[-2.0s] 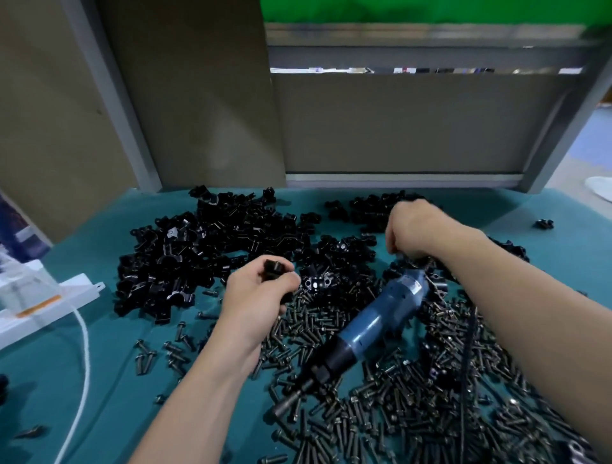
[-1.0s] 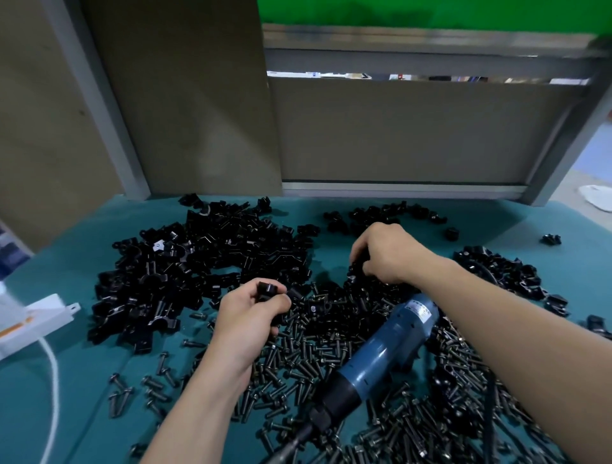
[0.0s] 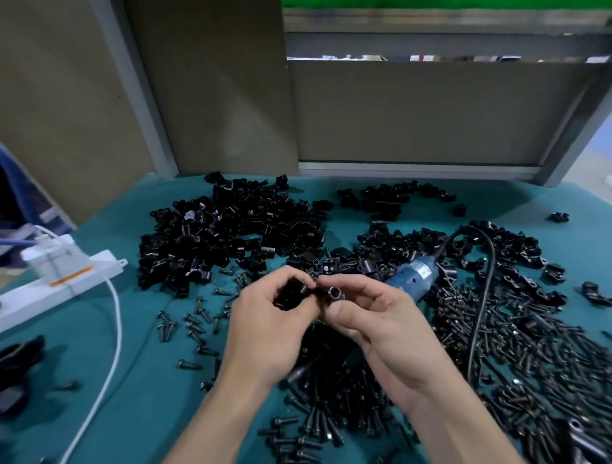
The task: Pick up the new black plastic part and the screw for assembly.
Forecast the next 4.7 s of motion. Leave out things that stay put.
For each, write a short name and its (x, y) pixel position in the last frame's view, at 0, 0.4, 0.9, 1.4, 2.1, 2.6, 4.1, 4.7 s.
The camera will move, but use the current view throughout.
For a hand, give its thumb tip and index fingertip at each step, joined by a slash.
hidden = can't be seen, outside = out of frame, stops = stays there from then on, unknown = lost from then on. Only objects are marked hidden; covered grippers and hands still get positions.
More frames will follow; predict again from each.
black plastic clamp body: (292, 293) (284, 306) (303, 315) (304, 315) (305, 310) (311, 304) (333, 303) (401, 352)
black plastic clamp cap: (330, 294) (320, 304) (328, 294) (320, 302) (321, 312) (328, 305) (344, 304) (408, 362)
left hand: (321, 293)/(317, 288) (308, 306)/(310, 291) (320, 321)/(331, 320) (335, 308)/(329, 320) (311, 343)/(315, 298) (335, 317)/(333, 307) (351, 309)/(358, 293) (402, 351)/(420, 349)
right hand: (325, 312)/(321, 283) (321, 322)/(328, 298) (314, 314)/(334, 295) (317, 313)/(317, 289) (326, 322)/(311, 289) (320, 325)/(318, 295) (336, 319)/(362, 323) (468, 361)/(442, 307)

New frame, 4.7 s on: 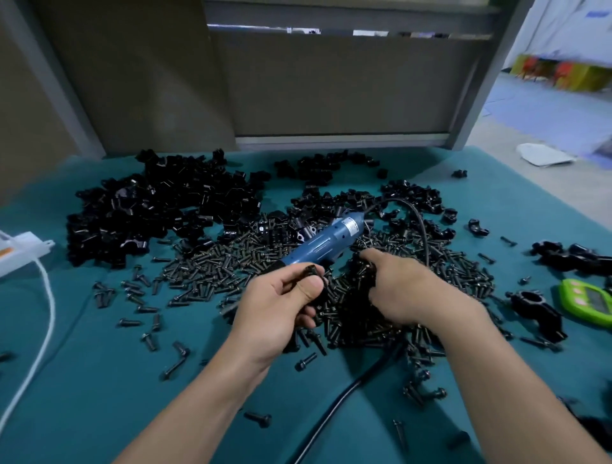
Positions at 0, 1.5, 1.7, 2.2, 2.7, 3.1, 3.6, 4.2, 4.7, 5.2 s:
black plastic clamp body: (315, 279) (218, 246) (205, 243) (194, 243) (202, 246) (241, 261) (246, 260) (247, 267) stops
black plastic clamp cap: (320, 286) (224, 249) (212, 244) (200, 244) (208, 247) (248, 267) (257, 257) stops
dark metal screw: hidden hidden hidden hidden (251, 276) (265, 252) (262, 253) (268, 261) stops
left hand: (317, 279)/(328, 273) (210, 235)/(217, 229) (196, 233)/(203, 229) (185, 230)/(191, 226) (196, 232)/(202, 228) (242, 255)/(250, 249) (261, 265)/(266, 247) (270, 274)/(263, 236) stops
right hand: (376, 285)/(358, 248) (287, 291)/(268, 295) (281, 292)/(279, 299) (269, 294)/(253, 290) (261, 278)/(250, 276) (273, 251)/(261, 250) (269, 243)/(263, 253) (268, 248)/(272, 269) (271, 245)/(267, 267) (269, 256)/(266, 262)

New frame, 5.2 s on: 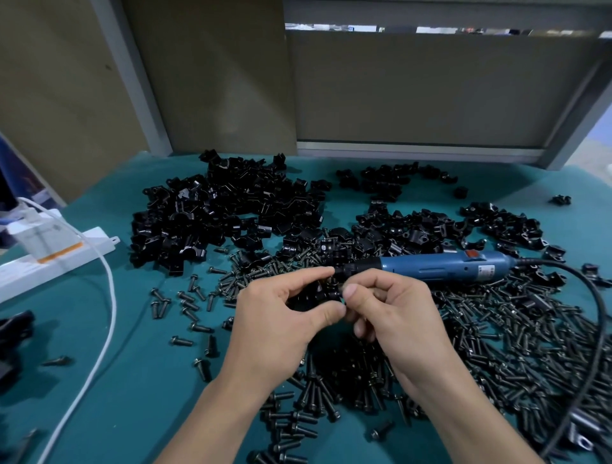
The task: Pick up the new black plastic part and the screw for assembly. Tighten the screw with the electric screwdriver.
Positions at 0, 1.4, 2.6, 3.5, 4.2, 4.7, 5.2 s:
blue electric screwdriver: (414, 268) (414, 268) (414, 268) (414, 268) (414, 268) (414, 268) (434, 261)
black plastic clamp body: (312, 296) (319, 300) (317, 299) (319, 305) (317, 301) (282, 277) (277, 274)
black plastic clamp cap: (329, 291) (333, 294) (332, 293) (334, 300) (332, 296) (290, 271) (285, 269)
left hand: (347, 312)/(336, 264) (351, 310)/(345, 255) (347, 302)/(353, 280) (345, 314)/(357, 286) (343, 308)/(355, 283) (298, 275)/(301, 261) (294, 269)/(298, 263)
right hand: (342, 288)/(339, 297) (341, 285)/(342, 297) (345, 292)/(346, 306) (342, 285)/(353, 324) (341, 278)/(344, 321) (406, 263)/(410, 287) (396, 236)/(401, 248)

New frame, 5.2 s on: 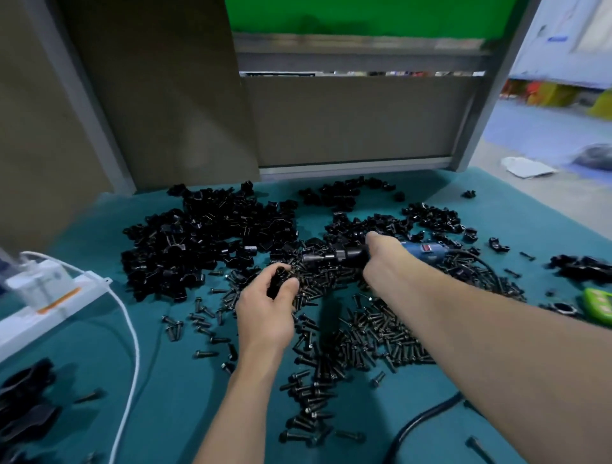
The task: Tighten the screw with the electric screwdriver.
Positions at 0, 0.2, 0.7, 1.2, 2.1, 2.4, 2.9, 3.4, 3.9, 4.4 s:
blue electric screwdriver: (392, 252) (417, 240) (400, 229) (396, 235) (394, 229) (393, 229) (393, 227) (392, 228) (393, 222) (397, 230)
black plastic clamp body: (278, 281) (280, 280) (303, 289) (307, 292) (306, 292) (302, 293) (302, 294) (302, 292) (313, 317) (305, 305)
black plastic clamp cap: (284, 276) (287, 275) (311, 284) (315, 287) (314, 287) (311, 287) (310, 288) (310, 286) (326, 306) (321, 289)
left hand: (290, 275)/(295, 269) (292, 274)/(300, 262) (315, 289)/(318, 278) (319, 293)/(323, 283) (318, 293)/(326, 282) (316, 294)/(323, 283) (316, 295)/(323, 280) (314, 295)/(324, 277) (314, 296)/(325, 298) (302, 277)/(324, 281)
right hand: (361, 237)/(366, 246) (392, 224)/(398, 231) (375, 216)/(384, 216) (373, 220)/(381, 219) (370, 218)/(379, 216) (367, 219)/(379, 217) (365, 220)/(378, 215) (364, 218)/(377, 214) (363, 216)/(375, 207) (388, 211)/(388, 213)

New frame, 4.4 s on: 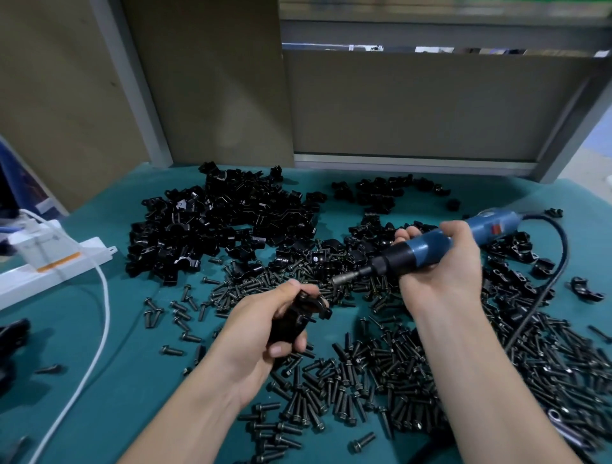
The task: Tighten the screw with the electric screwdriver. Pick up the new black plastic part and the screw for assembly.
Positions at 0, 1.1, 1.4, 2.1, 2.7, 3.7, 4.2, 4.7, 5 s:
blue electric screwdriver: (430, 248) (395, 261) (393, 263) (388, 278) stops
black plastic clamp body: (292, 320) (298, 307) (277, 289) (266, 284) (281, 291) (301, 301) (303, 301) (306, 296) (308, 299)
black plastic clamp cap: (316, 305) (311, 306) (285, 285) (275, 283) (290, 291) (315, 300) (319, 301) (324, 302) (327, 303)
dark metal screw: hidden hidden hidden hidden (355, 303) (331, 300) (332, 303) (339, 296) (338, 298)
left hand: (296, 286)/(321, 296) (321, 316)/(324, 290) (297, 283)/(306, 279) (290, 285)/(283, 270) (304, 295)/(300, 276) (327, 314)/(321, 288) (332, 317)/(326, 288) (330, 315)/(330, 288) (335, 317)/(332, 292)
right hand: (424, 221)/(427, 224) (391, 246)/(402, 266) (399, 250)/(419, 262) (360, 326)/(351, 312) (359, 292)/(356, 303) (334, 302)/(331, 297) (334, 295)/(331, 308) (344, 287)/(351, 286) (339, 289)/(350, 295)

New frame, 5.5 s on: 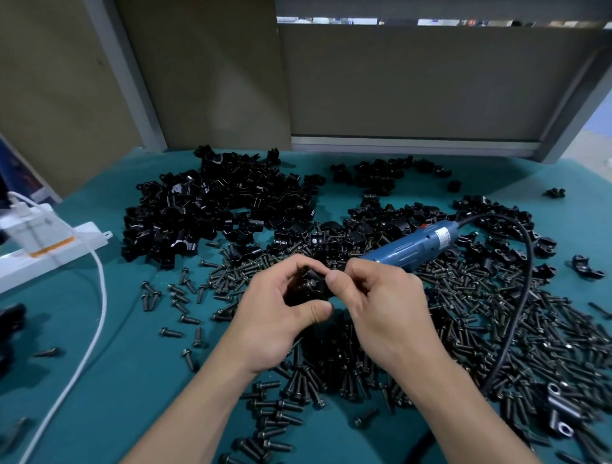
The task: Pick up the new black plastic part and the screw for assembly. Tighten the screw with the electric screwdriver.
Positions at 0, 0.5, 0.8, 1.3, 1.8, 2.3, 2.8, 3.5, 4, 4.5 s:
blue electric screwdriver: (389, 255) (389, 255) (389, 255) (389, 255) (389, 255) (389, 255) (389, 255) (380, 259) (391, 248) (421, 243)
black plastic clamp body: (306, 288) (305, 286) (301, 285) (305, 293) (306, 291) (302, 286) (302, 289) (262, 266) (267, 266) (302, 289)
black plastic clamp cap: (320, 288) (319, 287) (316, 286) (321, 293) (322, 292) (317, 287) (317, 290) (274, 265) (279, 265) (314, 288)
left hand: (333, 309)/(333, 277) (331, 308)/(331, 277) (326, 306)/(325, 275) (329, 316)/(331, 285) (332, 315)/(333, 283) (327, 308)/(327, 276) (329, 311)/(329, 279) (286, 267)/(279, 256) (294, 270)/(286, 255) (326, 294)/(321, 279)
right hand: (330, 268)/(349, 302) (330, 281)/(335, 294) (332, 278)/(332, 293) (338, 282)/(337, 300) (334, 287)/(343, 309) (334, 288)/(333, 291) (328, 281)/(334, 302) (379, 227)/(403, 255) (383, 240)/(385, 237) (389, 219)/(395, 214)

